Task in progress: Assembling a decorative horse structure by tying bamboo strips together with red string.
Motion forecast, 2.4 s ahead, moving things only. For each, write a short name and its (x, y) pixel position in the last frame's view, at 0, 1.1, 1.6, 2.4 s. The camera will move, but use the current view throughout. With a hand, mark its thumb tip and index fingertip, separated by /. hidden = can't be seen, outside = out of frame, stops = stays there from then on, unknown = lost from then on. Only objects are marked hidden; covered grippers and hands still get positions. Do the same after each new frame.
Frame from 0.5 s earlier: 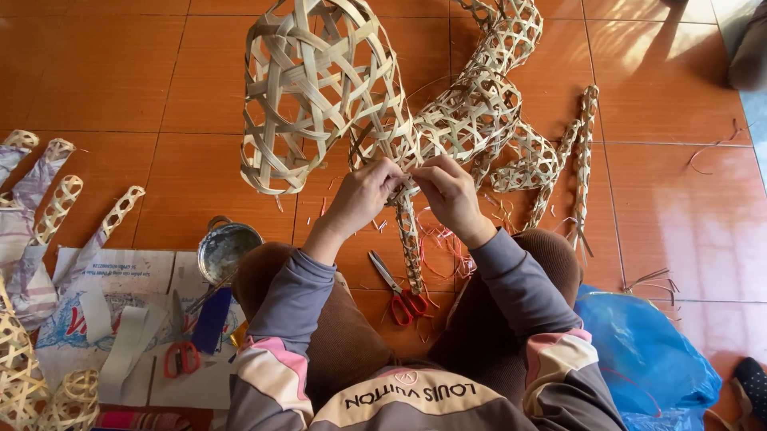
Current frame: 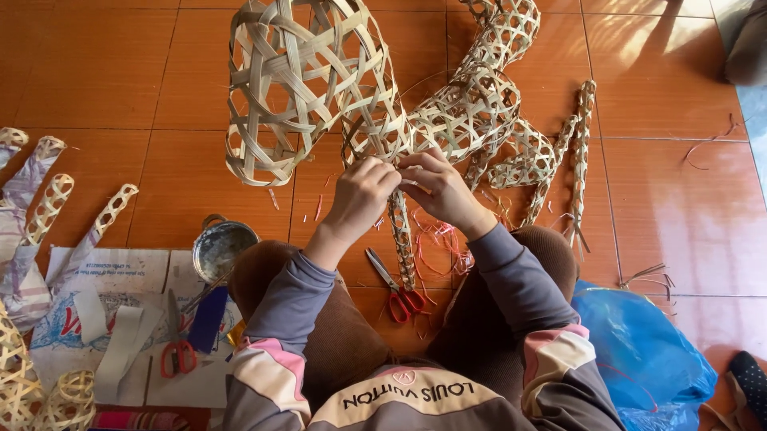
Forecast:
woven bamboo horse frame with head: (350, 98) (358, 97) (342, 115) (287, 85)
left hand: (393, 173)/(397, 181) (382, 172)/(387, 176) (238, 137)/(253, 84) (231, 141)/(221, 107)
right hand: (400, 179)/(398, 177) (413, 150)/(412, 150) (401, 160)/(395, 147) (395, 305)/(402, 289)

